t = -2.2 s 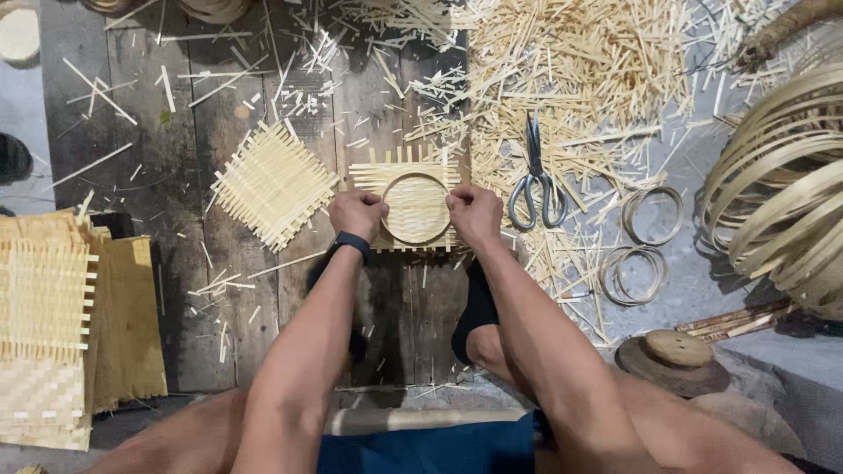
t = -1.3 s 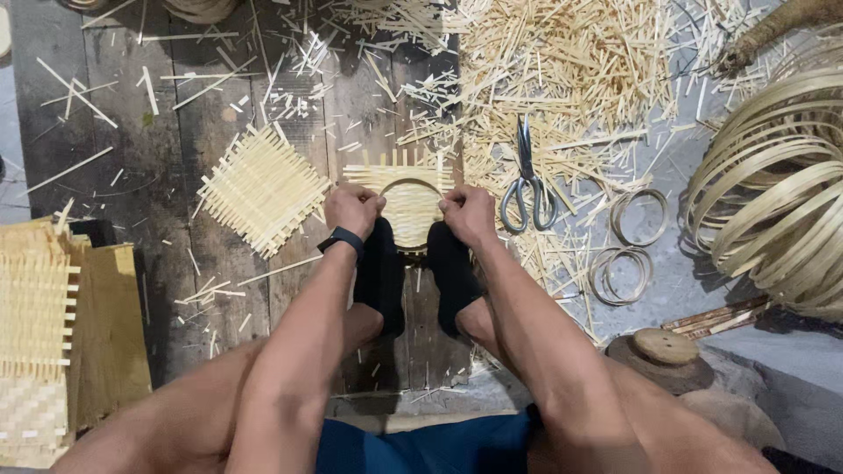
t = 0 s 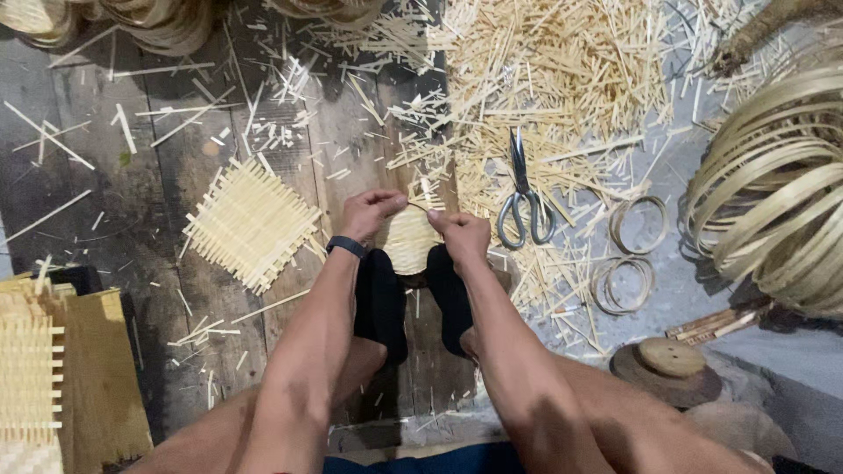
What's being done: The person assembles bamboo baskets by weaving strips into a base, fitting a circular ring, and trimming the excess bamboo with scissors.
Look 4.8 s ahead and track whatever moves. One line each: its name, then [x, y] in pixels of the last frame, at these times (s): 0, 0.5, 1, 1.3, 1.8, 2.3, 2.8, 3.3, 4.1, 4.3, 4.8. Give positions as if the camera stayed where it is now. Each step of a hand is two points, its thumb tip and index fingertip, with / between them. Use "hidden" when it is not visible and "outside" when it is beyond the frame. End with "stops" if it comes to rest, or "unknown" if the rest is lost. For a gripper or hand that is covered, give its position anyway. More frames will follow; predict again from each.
metal scissors: [523, 194] [523, 194] [521, 197] [525, 198] [481, 237] [478, 223] [491, 222] [488, 220] stops
round wooden mold with handle: hidden [410, 230] [407, 241] [415, 224] [415, 220] [426, 221] [417, 226] stops
woven bamboo mat: [411, 234] [421, 206] [401, 220] [402, 208] [405, 204] [420, 203] [426, 208] [432, 220] hidden hidden hidden
left hand: [402, 201]/[398, 202] [409, 211]/[403, 195] [406, 266]/[397, 243] [407, 256]/[409, 216] [428, 236]/[405, 212] [426, 238]/[423, 211] [426, 242]/[425, 215] [426, 242]/[419, 217] [431, 244]/[428, 222] [427, 243]/[427, 218] [426, 247]/[423, 212]
right hand: [431, 214]/[439, 227] [527, 180]/[537, 187] [515, 233]/[535, 224] [522, 239]/[528, 226] [479, 255]/[498, 238] [489, 238]/[509, 226] [501, 231]/[513, 222] [497, 231]/[511, 218] [494, 235]/[508, 215] [492, 233]/[507, 219] [498, 234]/[506, 222]

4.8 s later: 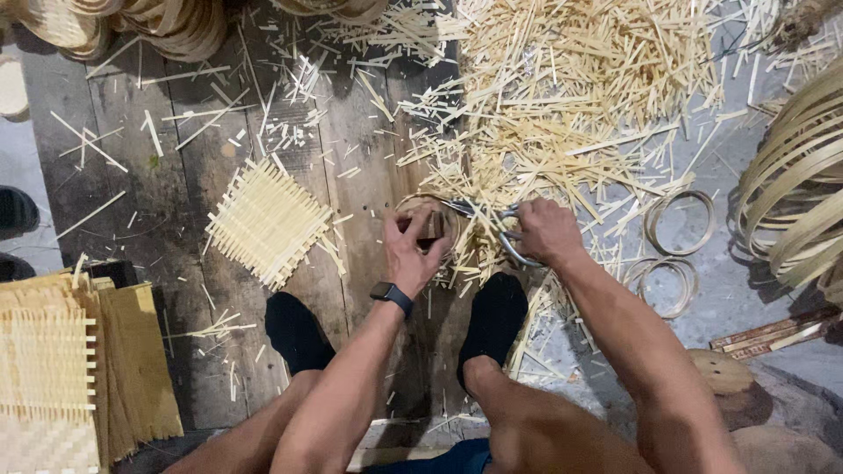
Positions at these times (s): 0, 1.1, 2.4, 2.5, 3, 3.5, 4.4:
metal scissors: [493, 219] [492, 219] [542, 183] stops
round wooden mold with handle: [425, 225] [423, 227] [433, 256] [432, 255] [430, 239] [443, 244] [476, 265]
bamboo ring: [425, 224] [424, 225] [434, 247] [434, 249] [430, 239] [438, 242] outside
left hand: [432, 243]/[430, 208] [442, 245]/[439, 216] [418, 221]/[422, 213] [416, 219]/[418, 215] [409, 241]/[416, 242] [432, 227]/[426, 220] outside
right hand: [514, 231]/[524, 218] [506, 233]/[525, 216] [454, 237]/[458, 238] [454, 238]/[460, 242] [454, 244]/[457, 249] [440, 250]/[449, 248] [477, 252]/[475, 252]

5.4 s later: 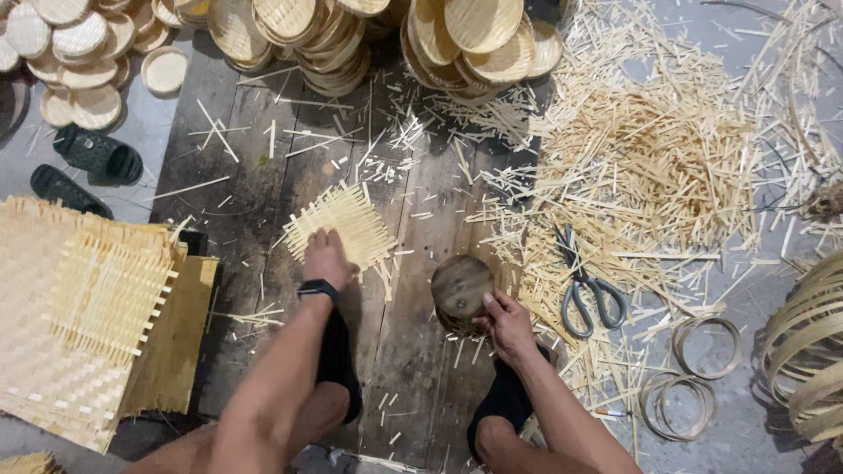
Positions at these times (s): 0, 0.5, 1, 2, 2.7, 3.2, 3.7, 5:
woven bamboo mat: [340, 230] [336, 234] [424, 239] [453, 278] [463, 279] stops
bamboo ring: [707, 348] [707, 348] [707, 348] [707, 348] [728, 346] [736, 302] [622, 321] [512, 301]
bamboo ring: hidden hidden hidden hidden hidden [694, 309] [600, 308] [600, 308]
left hand: [354, 268]/[332, 232] [315, 255]/[302, 256] [378, 243]/[369, 233] [422, 282]/[417, 268] [386, 262]/[367, 248] [483, 262]/[481, 245] [551, 277]/[549, 289] [464, 262]/[473, 276]
right hand: [485, 296]/[477, 295] [485, 295]/[478, 303] [501, 284]/[489, 296] [482, 296]/[493, 295] [680, 349]/[701, 351] [685, 321]/[680, 315] [574, 296]/[585, 288] [539, 287]/[513, 293]

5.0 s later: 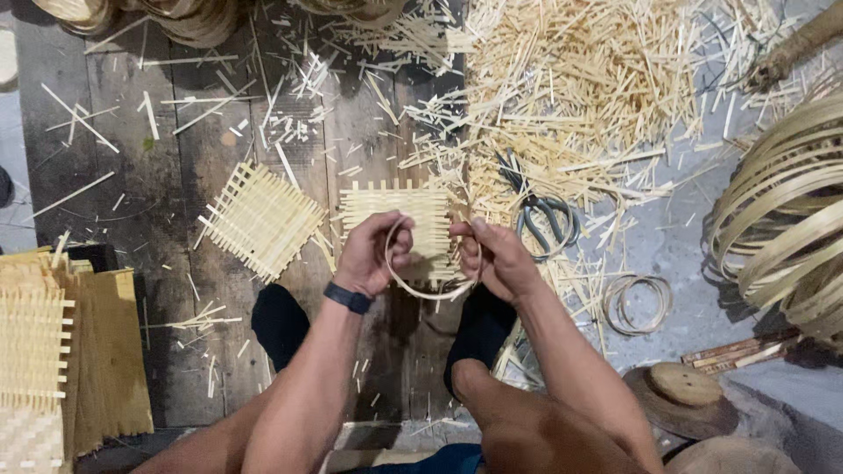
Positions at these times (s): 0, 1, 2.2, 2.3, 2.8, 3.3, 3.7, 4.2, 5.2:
woven bamboo mat: [395, 226] [395, 226] [395, 226] [395, 226] [401, 220] [400, 220] [403, 226] [402, 228] [414, 231]
bamboo ring: [433, 258] [427, 260] [400, 240] [402, 234] [402, 229] [406, 234] [406, 240] [405, 241] [401, 233]
left hand: [392, 209]/[406, 222] [396, 216]/[399, 234] [381, 218]/[376, 205] [382, 224]/[376, 209] [376, 226]/[369, 218] [375, 225]/[368, 217] [379, 226]/[370, 222] [379, 234]/[370, 228] [411, 198]/[410, 193]
right hand: [478, 220]/[453, 231] [458, 212]/[451, 240] [462, 212]/[472, 209] [451, 216]/[457, 215] [442, 219]/[447, 214] [440, 221]/[444, 216] [440, 222]/[445, 217] [440, 225]/[447, 218] [410, 260]/[406, 271]

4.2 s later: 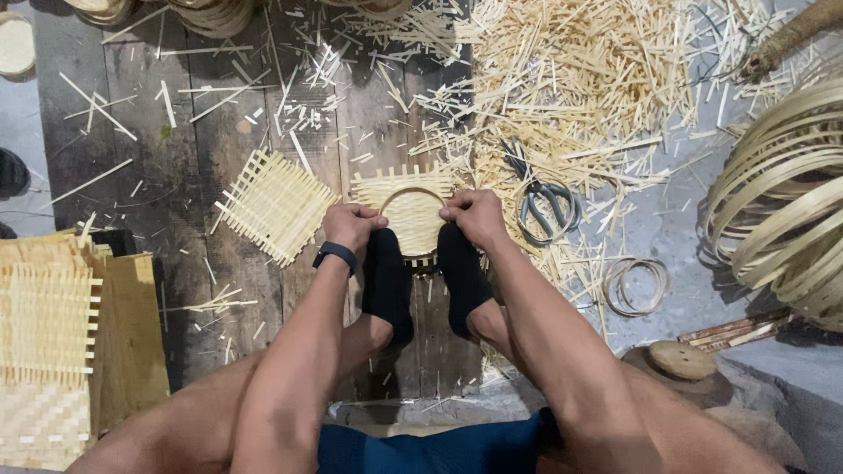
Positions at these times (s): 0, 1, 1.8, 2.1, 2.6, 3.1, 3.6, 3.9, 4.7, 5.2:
metal scissors: [535, 190] [535, 190] [535, 190] [535, 190] [535, 190] [531, 186] [527, 221] [486, 202] [490, 205] [495, 208]
woven bamboo mat: [406, 215] [415, 216] [415, 212] [433, 183] [435, 195] [428, 185] [415, 175] [427, 177] [433, 178] [446, 182]
bamboo ring: [414, 221] [418, 220] [417, 214] [426, 197] [423, 212] [425, 197] [423, 194] [434, 197] [433, 201] [436, 205]
bamboo ring: [549, 212] [549, 212] [549, 212] [549, 212] [549, 210] [617, 202] stops
left hand: [383, 222]/[374, 216] [415, 186]/[413, 180] [410, 178]/[408, 180] [412, 195]/[410, 179] [417, 240]/[408, 217] [417, 223]/[423, 184] [437, 211]/[423, 184] [441, 216]/[430, 189] [446, 208]/[436, 186] [444, 218]/[435, 190]
right hand: [443, 211]/[449, 205] [413, 248]/[409, 259] [441, 189]/[445, 200] [551, 149]/[562, 152] [542, 240]/[547, 237] [535, 225]/[554, 205] [524, 241]/[548, 235] [498, 221]/[518, 206] [500, 222]/[523, 205] [506, 221]/[523, 205]

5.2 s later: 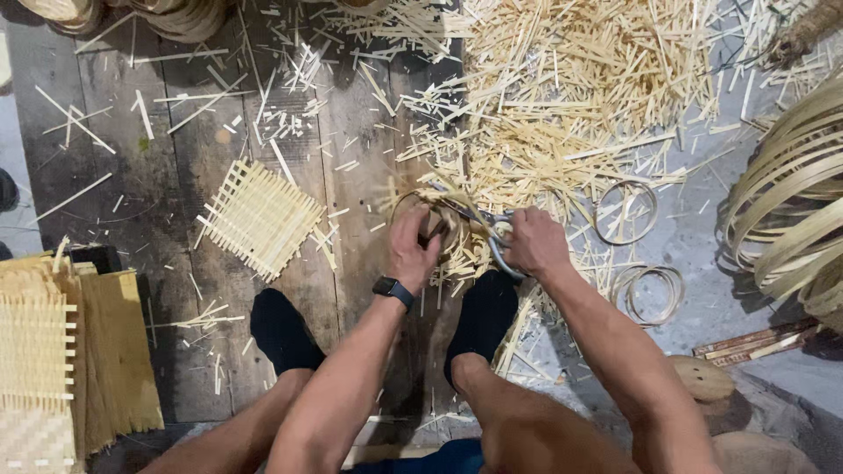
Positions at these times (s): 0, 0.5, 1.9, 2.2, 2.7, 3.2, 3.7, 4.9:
metal scissors: [490, 226] [496, 225] [493, 223] [506, 218] [506, 206] [515, 207] [528, 208] [571, 184]
round wooden mold with handle: [429, 225] [424, 226] [434, 219] [438, 214] [452, 206] [451, 202] [451, 203] [455, 212]
bamboo ring: [427, 224] [424, 223] [433, 218] [437, 213] [452, 205] [452, 201] [450, 201] [454, 214]
left hand: [436, 237]/[425, 208] [422, 242]/[433, 215] [441, 233]/[430, 202] [441, 228]/[443, 197] [457, 222]/[465, 194] [449, 216]/[468, 197] [445, 216]/[468, 202] [421, 207]/[432, 212]
right hand: [502, 238]/[522, 221] [510, 240]/[524, 219] [507, 238]/[527, 223] [520, 230]/[539, 214] [519, 222]/[541, 210] [537, 226]/[544, 210] [546, 219]/[553, 210] [484, 225]/[483, 234]

